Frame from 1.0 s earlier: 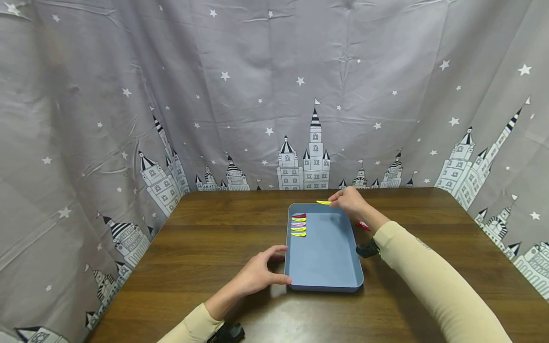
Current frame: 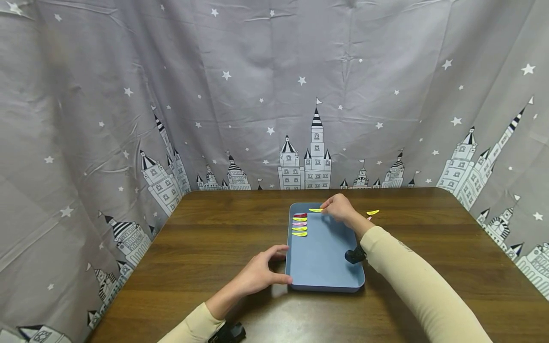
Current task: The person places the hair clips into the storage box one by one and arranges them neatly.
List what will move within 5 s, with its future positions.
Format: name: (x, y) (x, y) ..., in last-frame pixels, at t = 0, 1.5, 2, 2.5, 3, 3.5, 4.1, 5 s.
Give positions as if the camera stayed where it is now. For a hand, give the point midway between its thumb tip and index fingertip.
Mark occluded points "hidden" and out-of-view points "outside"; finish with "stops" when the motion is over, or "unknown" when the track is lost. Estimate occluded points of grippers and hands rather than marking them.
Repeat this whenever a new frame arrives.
right hand: (311, 212) (310, 217) (309, 217) (310, 217) (310, 216) (310, 212) (324, 203) (352, 202)

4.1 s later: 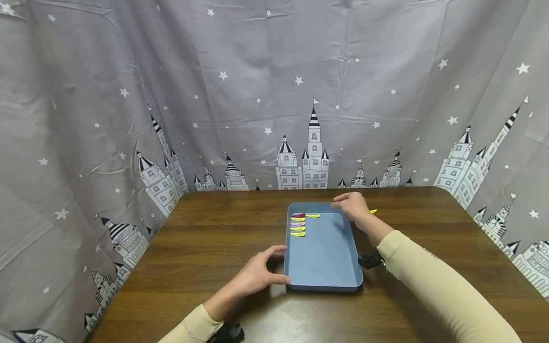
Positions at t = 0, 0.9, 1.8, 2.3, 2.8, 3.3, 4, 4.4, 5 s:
right hand: (322, 203) (350, 202) (363, 212) (364, 214) (361, 210) (360, 213) stops

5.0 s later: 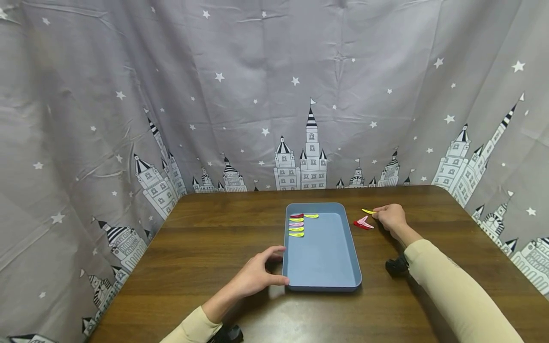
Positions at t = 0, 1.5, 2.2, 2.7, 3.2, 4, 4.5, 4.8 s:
yellow hair clip: (369, 212) (355, 202) (340, 200) (328, 203) (319, 208) (313, 215) (312, 219) (312, 220)
right hand: (362, 214) (349, 204) (334, 202) (321, 205) (312, 209) (307, 216) stops

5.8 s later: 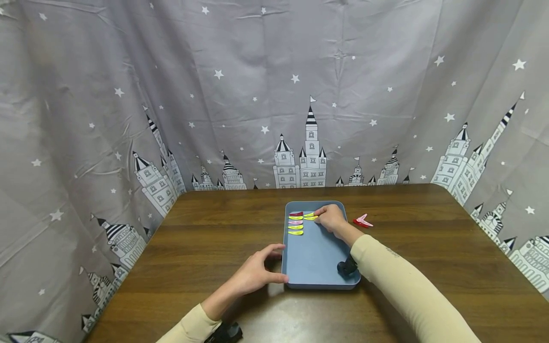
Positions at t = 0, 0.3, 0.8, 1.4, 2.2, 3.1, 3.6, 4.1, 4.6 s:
right hand: (304, 218) (305, 217) (305, 214) (311, 204) (333, 204) (356, 216) (357, 225) (360, 227) (357, 221)

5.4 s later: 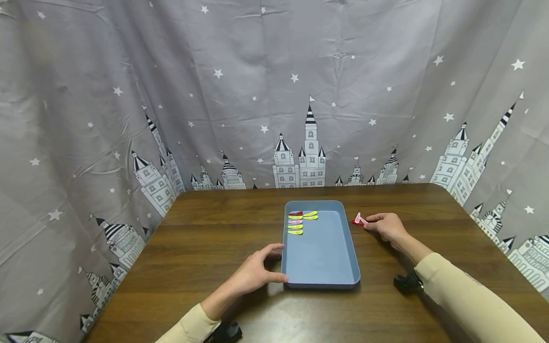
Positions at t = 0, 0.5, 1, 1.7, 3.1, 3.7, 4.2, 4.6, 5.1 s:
pink hair clip: (364, 221) (365, 221) (366, 221) (368, 214) (336, 204) (321, 207) (312, 212) (311, 214) (310, 219)
right hand: (354, 223) (356, 224) (358, 224) (361, 216) (329, 205) (314, 208) (306, 212) (305, 215) (303, 219)

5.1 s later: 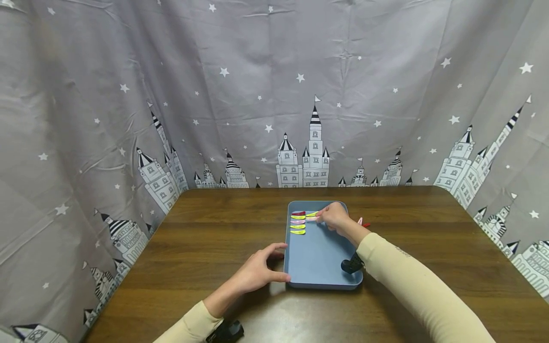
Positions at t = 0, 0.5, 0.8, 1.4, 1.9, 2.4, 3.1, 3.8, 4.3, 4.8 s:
right hand: (306, 218) (305, 221) (306, 222) (306, 222) (307, 219) (311, 212) (333, 208) (349, 215) (356, 222) (357, 226)

